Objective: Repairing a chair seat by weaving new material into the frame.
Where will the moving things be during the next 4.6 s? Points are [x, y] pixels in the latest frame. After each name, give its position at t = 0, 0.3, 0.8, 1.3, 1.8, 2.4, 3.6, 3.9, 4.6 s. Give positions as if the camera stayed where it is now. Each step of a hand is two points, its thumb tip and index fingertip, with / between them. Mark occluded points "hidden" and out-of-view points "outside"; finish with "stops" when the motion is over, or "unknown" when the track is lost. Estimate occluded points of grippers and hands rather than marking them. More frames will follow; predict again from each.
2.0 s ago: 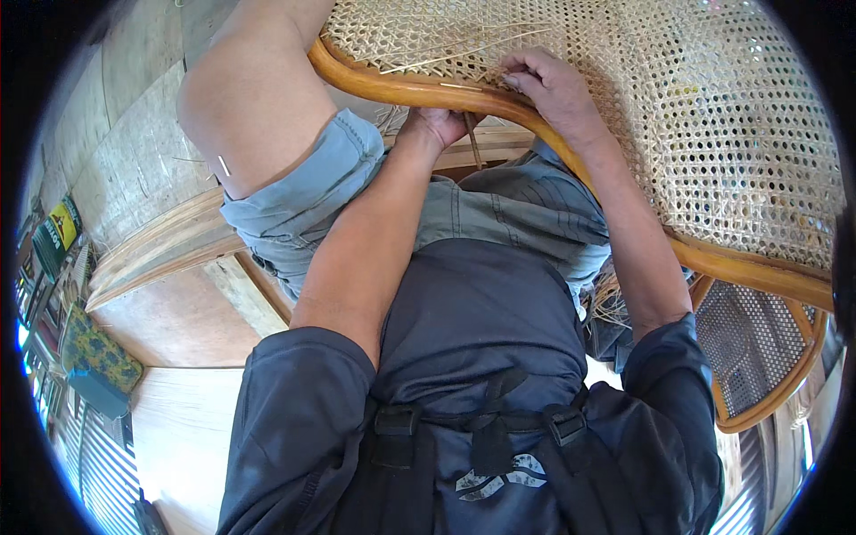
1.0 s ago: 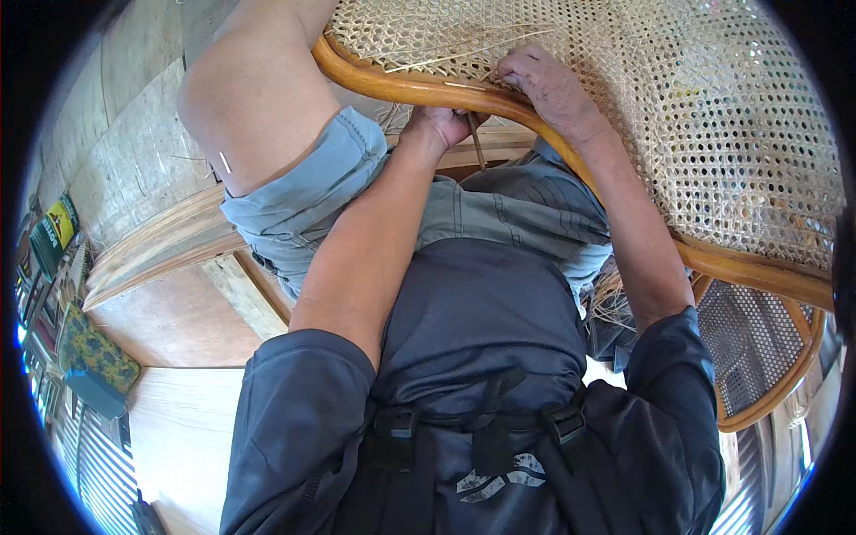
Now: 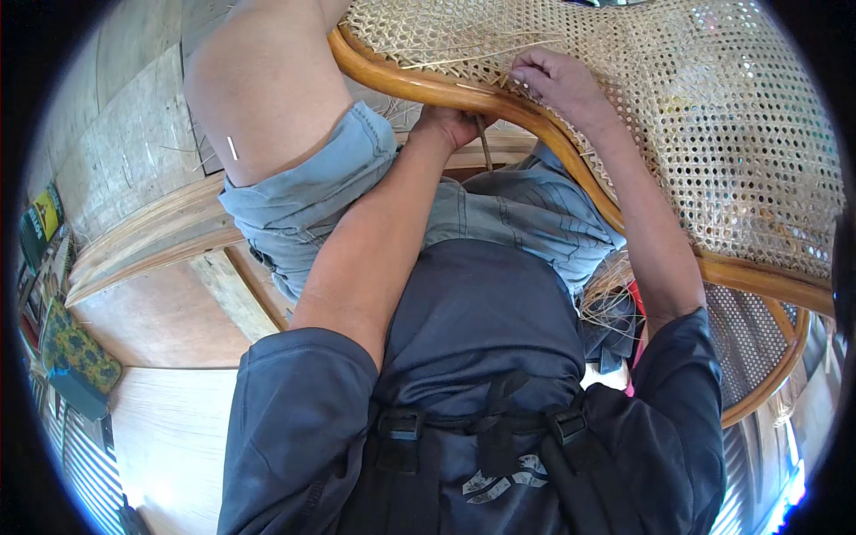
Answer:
wooden-handled awl: [484, 143] [483, 143] [480, 146] [469, 178] [461, 223] [639, 155] [502, 103] [505, 101] [494, 48]
small metal clipper: hidden hidden hidden hidden [434, 217] [573, 206] [433, 44] [450, 48] [445, 60]
left hand: [456, 71]/[477, 76] [456, 71]/[476, 73] [450, 77]/[468, 78] [473, 107]/[477, 113] [460, 166]/[474, 193] [568, 209]/[537, 205] [460, 51]/[440, 57] [476, 51]/[456, 46] [444, 68]/[428, 69]
right hand: [511, 73]/[511, 67] [501, 81]/[505, 69] [496, 76]/[508, 71] [539, 53]/[538, 54] [510, 144]/[496, 144] [618, 160]/[595, 157] [513, 118]/[516, 129] [520, 113]/[515, 120] [496, 64]/[498, 62]

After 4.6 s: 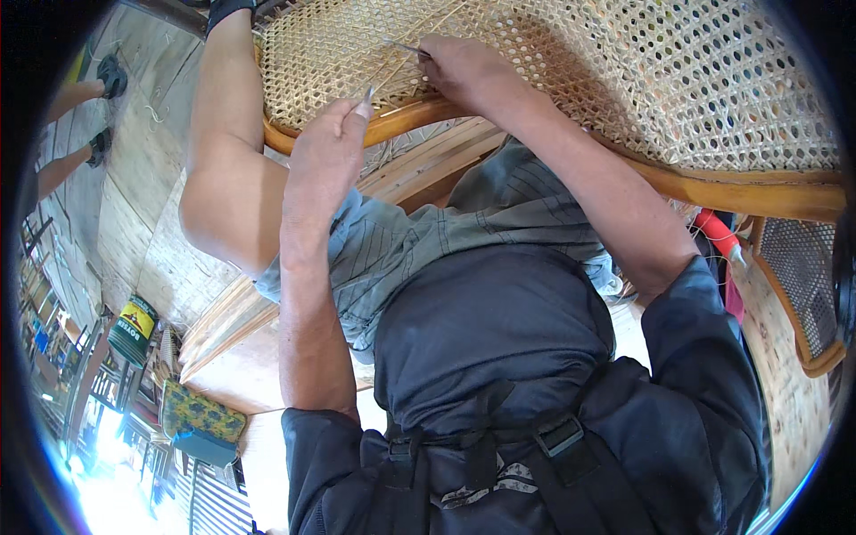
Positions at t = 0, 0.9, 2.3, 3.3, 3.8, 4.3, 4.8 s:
wooden-handled awl: [415, 51] [448, 87] hidden hidden hidden hidden hidden
small metal clipper: [366, 98] hidden [421, 88] hidden hidden [413, 95] [399, 104]
left hand: [364, 109]/[362, 111] [394, 90]/[380, 93] [413, 93]/[402, 88] [409, 75]/[395, 74] [396, 80]/[387, 78] [394, 70]/[383, 74] [391, 83]/[387, 89]
right hand: [425, 65]/[428, 60] [472, 83]/[469, 79] [627, 241]/[627, 239] [427, 61]/[422, 63] [420, 80]/[414, 75] [422, 77]/[422, 68] [426, 75]/[422, 70]

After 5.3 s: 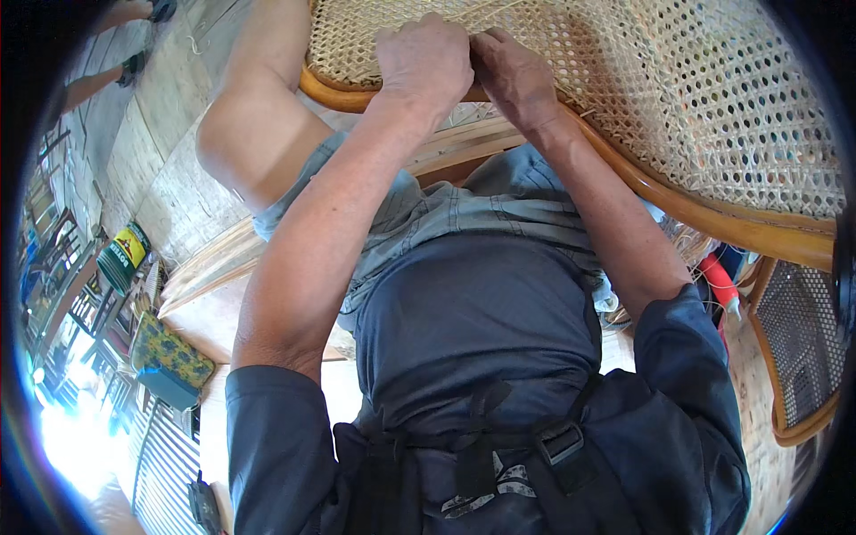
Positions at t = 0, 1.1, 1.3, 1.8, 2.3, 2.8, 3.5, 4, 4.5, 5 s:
left hand: [454, 48]/[443, 44] [446, 66]/[444, 55] [451, 64]/[446, 54] [455, 64]/[445, 56] [450, 65]/[439, 61] [429, 65]/[423, 63] [433, 64]/[425, 61] [435, 65]/[427, 61] stops
right hand: [471, 60]/[468, 51] [502, 71]/[485, 57] [505, 67]/[488, 56] [506, 67]/[490, 57] [505, 69]/[493, 57] [493, 59]/[492, 52] [504, 73]/[483, 58] [507, 73]/[490, 58] [504, 69]/[490, 58] [491, 62]/[494, 56]

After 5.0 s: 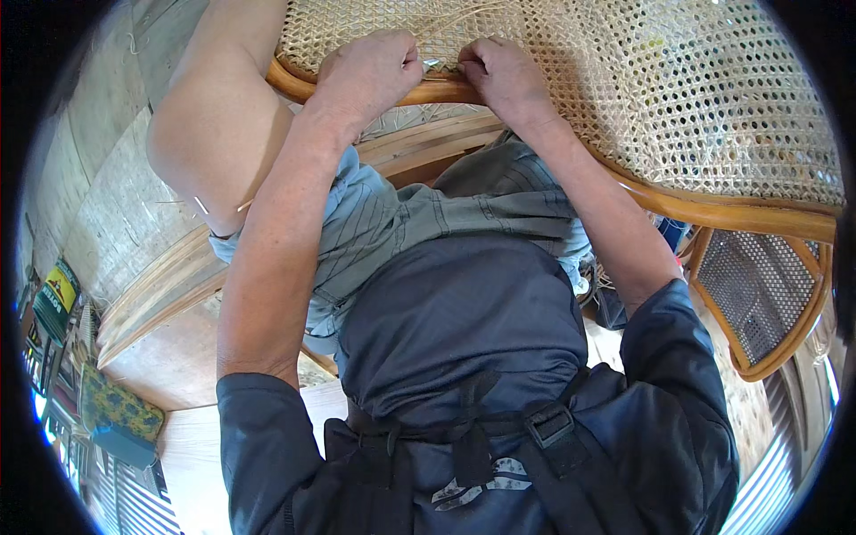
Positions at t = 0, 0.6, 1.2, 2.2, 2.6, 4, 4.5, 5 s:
small metal clipper: [428, 64] [426, 65] [423, 64] [416, 167] hidden [457, 75] [454, 73] [449, 73]
left hand: [410, 60]/[405, 59] [413, 65]/[400, 60] [408, 64]/[400, 63] [422, 120]/[439, 137] [397, 70]/[414, 76] [383, 64]/[431, 48] [383, 66]/[428, 49] [382, 67]/[423, 48]
right hand: [464, 64]/[466, 59] [463, 72]/[454, 63] [464, 69]/[458, 60] [448, 65]/[446, 56] [451, 64]/[449, 56] [462, 87]/[475, 89] [462, 82]/[473, 85] [460, 84]/[470, 84]

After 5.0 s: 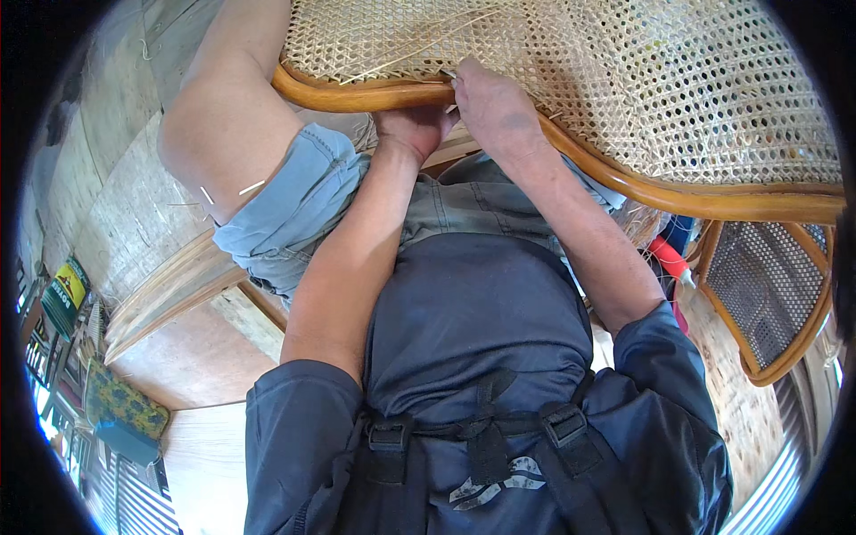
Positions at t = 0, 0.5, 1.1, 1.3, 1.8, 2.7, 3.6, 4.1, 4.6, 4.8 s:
small metal clipper: [449, 76] [450, 72] [451, 66] [457, 63] [459, 64] [463, 54] [462, 74] [448, 75] stops
left hand: [385, 72]/[425, 53] [384, 72]/[427, 55] [392, 71]/[433, 56] [393, 70]/[434, 54] [419, 58]/[443, 45] stops
right hand: [460, 87]/[470, 86] [458, 75]/[459, 68] [462, 57]/[463, 54] [466, 63]/[470, 60] [468, 64]/[471, 59] [449, 65]/[460, 57] [466, 80]/[477, 87] [459, 80]/[471, 88] [455, 91]/[468, 84] [449, 91]/[466, 83]

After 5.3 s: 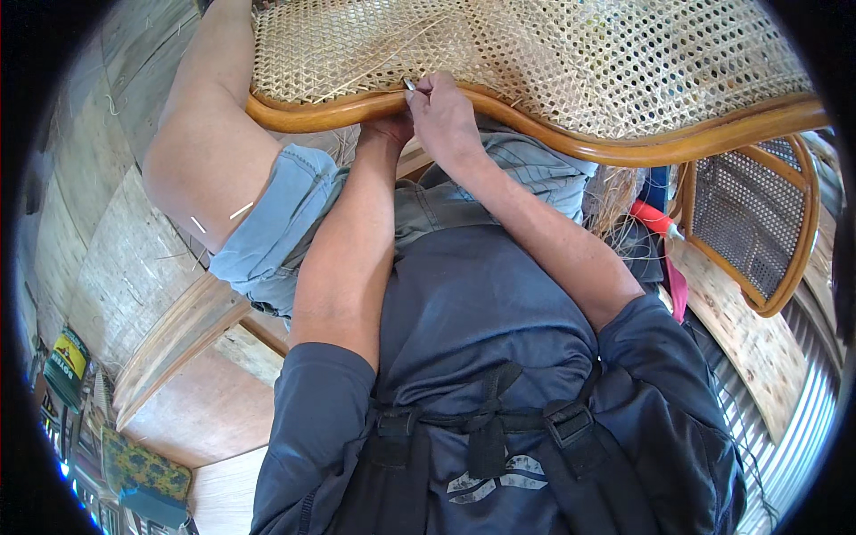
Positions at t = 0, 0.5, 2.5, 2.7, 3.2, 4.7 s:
small metal clipper: [411, 86] [411, 82] [398, 68] [411, 67] [397, 88] [418, 82]
long thin cane strand: [385, 60] [385, 60] [385, 60] [385, 60] hidden [399, 44]
left hand: [369, 76]/[393, 63] [368, 76]/[392, 64] [388, 108]/[397, 106] [429, 108]/[423, 105] [412, 70]/[408, 71] [378, 70]/[375, 65]
right hand: [412, 90]/[426, 91] [412, 88]/[428, 86] [412, 62]/[410, 60] [424, 55]/[424, 55] [402, 62]/[397, 64] [431, 84]/[444, 88]

